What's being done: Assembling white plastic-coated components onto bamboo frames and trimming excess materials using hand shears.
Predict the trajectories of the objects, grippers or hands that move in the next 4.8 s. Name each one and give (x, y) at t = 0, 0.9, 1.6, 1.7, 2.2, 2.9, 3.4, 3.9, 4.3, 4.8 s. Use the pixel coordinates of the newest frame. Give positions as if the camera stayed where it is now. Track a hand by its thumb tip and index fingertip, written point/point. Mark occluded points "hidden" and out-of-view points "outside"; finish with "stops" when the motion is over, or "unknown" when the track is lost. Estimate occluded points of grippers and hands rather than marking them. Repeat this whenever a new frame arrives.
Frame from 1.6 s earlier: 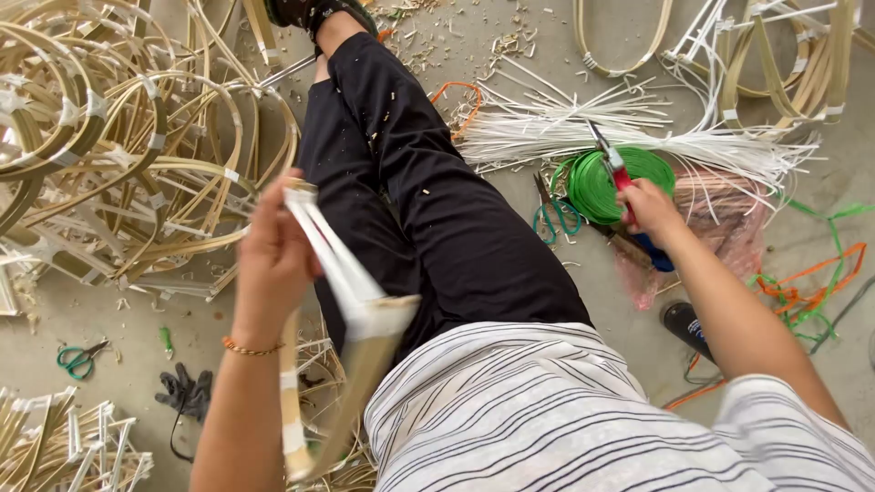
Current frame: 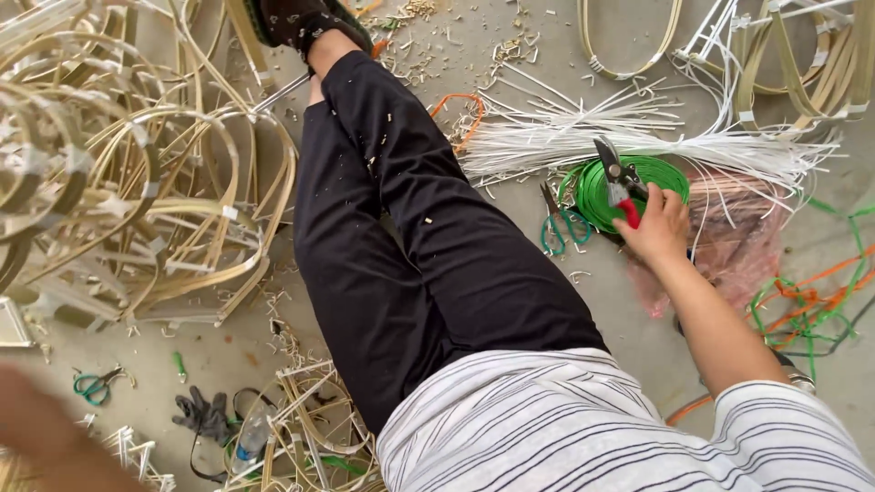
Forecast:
U-shaped bamboo frame with white crossbar: (629, 30) (540, 33) (400, 324) (403, 329) (411, 325) (415, 302) (378, 280) (380, 282) (367, 313) (380, 304)
red-handled pruning shears: (619, 189) (595, 209) stops
right hand: (616, 221)/(652, 181) (552, 80)/(569, 36) (418, 314)/(409, 291) (425, 318)/(424, 304) (432, 310)/(446, 308) (424, 289)/(449, 290) (386, 272)/(378, 264) (380, 257)/(379, 254) (379, 348)/(379, 341) (372, 293)/(368, 280)

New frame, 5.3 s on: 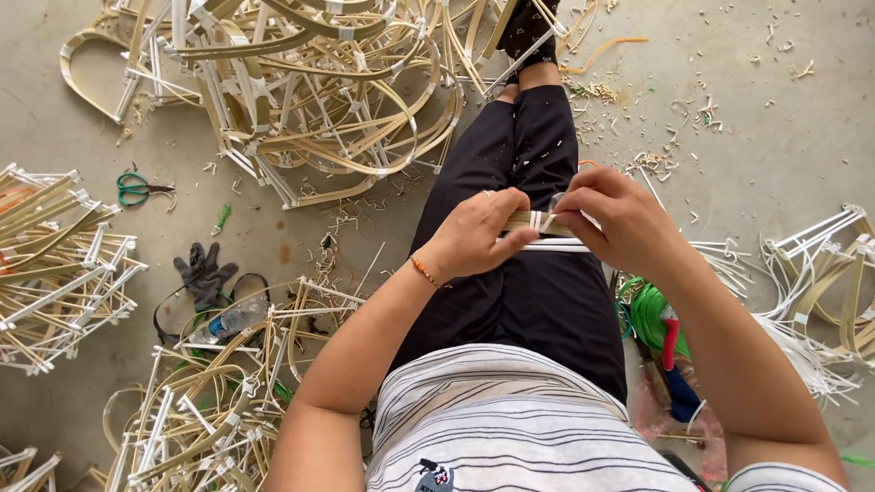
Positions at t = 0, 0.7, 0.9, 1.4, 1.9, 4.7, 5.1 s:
U-shaped bamboo frame with white crossbar: (541, 228) (525, 228) (535, 225) (563, 243) (552, 215) hidden hidden
U-shaped bamboo frame with white crossbar: hidden hidden hidden hidden hidden (660, 29) (744, 18)
left hand: (536, 235)/(521, 215) (534, 225)/(520, 187) (546, 232)/(534, 179) (553, 246)/(551, 223) (527, 208)/(536, 178) unknown
right hand: (557, 224)/(556, 214) (533, 216)/(538, 219) (543, 206)/(541, 204) (549, 319)/(558, 299) (587, 210)/(584, 192) (648, 91)/(658, 57) (714, 60)/(717, 60)

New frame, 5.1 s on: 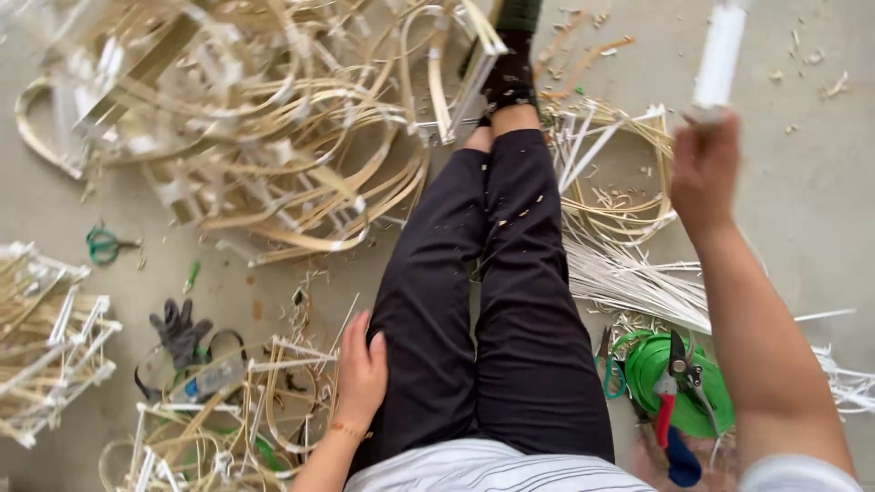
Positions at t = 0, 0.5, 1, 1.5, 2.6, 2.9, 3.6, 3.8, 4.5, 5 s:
U-shaped bamboo frame with white crossbar: (715, 82) (480, 389) (543, 382) (500, 288) (551, 320) (489, 300) (494, 277) (481, 270) (488, 282) (484, 288)
blue cloth: (681, 458) (681, 458) (681, 458) (681, 458) (490, 380) (454, 332) (461, 350) (489, 260) (480, 302) (488, 234)
left hand: (380, 334)/(366, 311) (438, 314)/(455, 295) (473, 367)/(485, 336) (471, 358)/(483, 335) (472, 375)/(486, 350) (449, 364)/(461, 347) (448, 368)/(464, 343) (447, 375)/(461, 349) (446, 364)/(457, 354) (442, 371)/(456, 353)
right hand: (679, 131)/(684, 129) (523, 487)/(498, 401) (589, 482)/(578, 436) (615, 421)/(613, 418) (502, 370)/(502, 349) (461, 330)/(471, 315) (473, 291)/(488, 270) (485, 267)/(506, 242) (493, 267)/(493, 276) (492, 247)/(493, 253)

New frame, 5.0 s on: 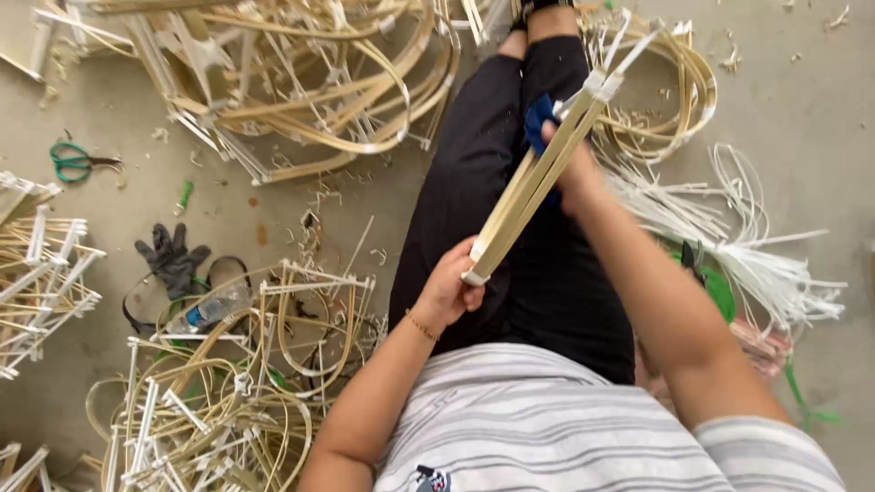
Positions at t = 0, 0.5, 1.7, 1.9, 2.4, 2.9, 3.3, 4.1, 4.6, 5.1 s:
U-shaped bamboo frame with white crossbar: (540, 178) (539, 180) (553, 196) (547, 167) (533, 159) (547, 184) (548, 174) (551, 166) (547, 178) (554, 185)
blue cloth: (541, 126) (496, 228) (539, 160) (502, 230) (515, 193) (551, 126) (567, 128) (524, 190) (499, 232) (500, 231)
left hand: (481, 265)/(494, 250) (486, 264)/(500, 242) (497, 244)/(506, 231) (495, 247)/(507, 227) (488, 239)/(500, 224) (490, 249)/(503, 222) (494, 254)/(508, 228) (491, 248)/(505, 230) (490, 248)/(500, 241) (490, 253)/(502, 240)
right hand: (539, 143)/(535, 153) (515, 179)/(534, 159) (544, 177)/(572, 167) (517, 203)/(539, 178) (515, 198)/(537, 170) (549, 144)/(566, 135) (570, 129)/(568, 130) (533, 179)/(557, 150) (499, 227)/(510, 199) (502, 224)/(511, 200)

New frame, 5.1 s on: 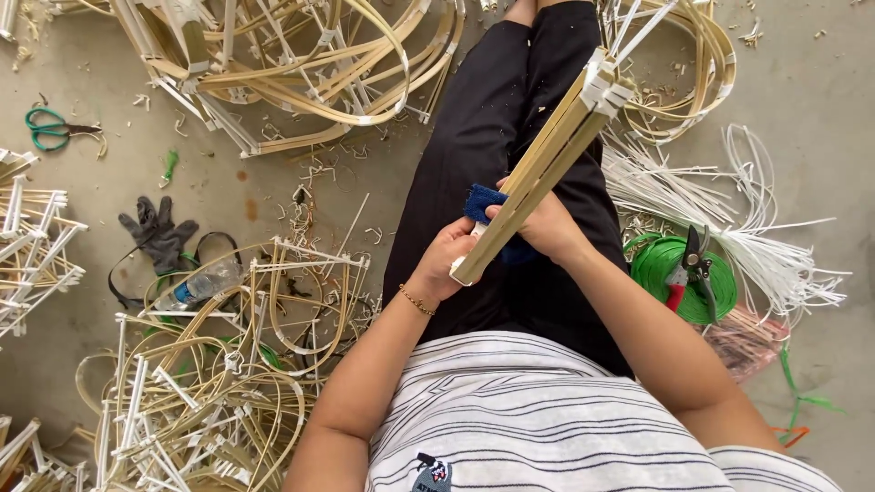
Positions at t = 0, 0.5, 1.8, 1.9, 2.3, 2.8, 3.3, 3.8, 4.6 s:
U-shaped bamboo frame with white crossbar: (547, 167) (544, 165) (503, 169) (504, 170) (517, 166) (504, 148) (491, 149) (525, 161) (523, 174)
blue cloth: (492, 216) (545, 127) (537, 154) (570, 152) (555, 140) (545, 129) (499, 193) (484, 215) (509, 188)
left hand: (483, 239)/(495, 225) (489, 242)/(503, 214) (482, 239)/(491, 206) (480, 240)/(490, 207) (484, 241)/(496, 212) (483, 224)/(505, 211) (488, 229)/(495, 225) (487, 235)/(496, 204) (473, 222)/(492, 206)
right hand: (493, 209)/(503, 184) (537, 141)/(540, 138) (560, 119)/(546, 124) (577, 136)/(556, 136) (527, 127)/(531, 118) (535, 125)/(559, 140) (495, 189)/(498, 188) (493, 213)/(489, 190) (521, 178)/(513, 183)

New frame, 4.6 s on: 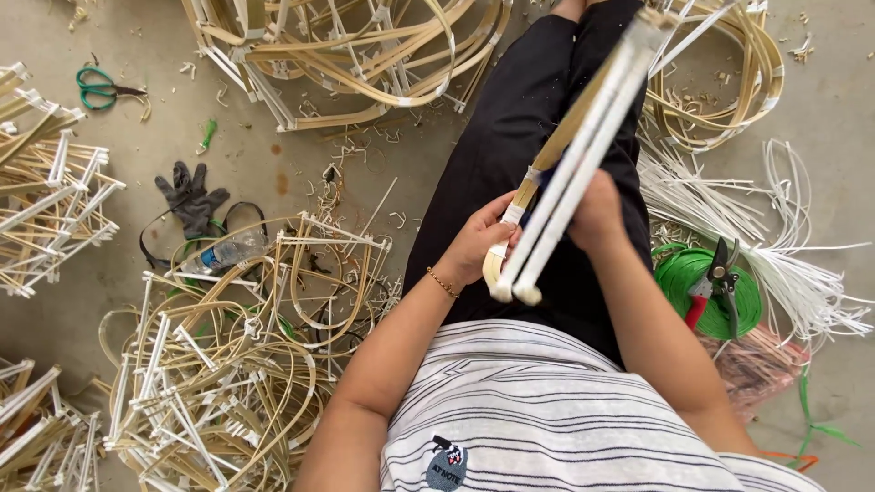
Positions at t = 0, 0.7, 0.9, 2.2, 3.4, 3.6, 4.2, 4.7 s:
U-shaped bamboo frame with white crossbar: (561, 171) (485, 213) (531, 230) (597, 146) (577, 174) (551, 200) (529, 221) (521, 212)
blue cloth: (544, 184) (541, 200) (527, 190) (604, 213) (576, 203) (648, 169) (760, 294) (772, 302)
left hand: (505, 214)/(524, 201) (511, 225)/(526, 198) (519, 226)/(531, 207) (491, 205)/(523, 204) (511, 240)/(526, 228) (488, 235)/(499, 212) (547, 165)/(560, 121) (543, 115)/(549, 102)
right hand: (557, 175)/(549, 179) (535, 181)/(537, 157) (534, 185)/(537, 173) (592, 169)/(589, 172) (563, 160)/(594, 130) (615, 170)/(627, 162) (703, 289)/(737, 279) (669, 316)/(716, 299)

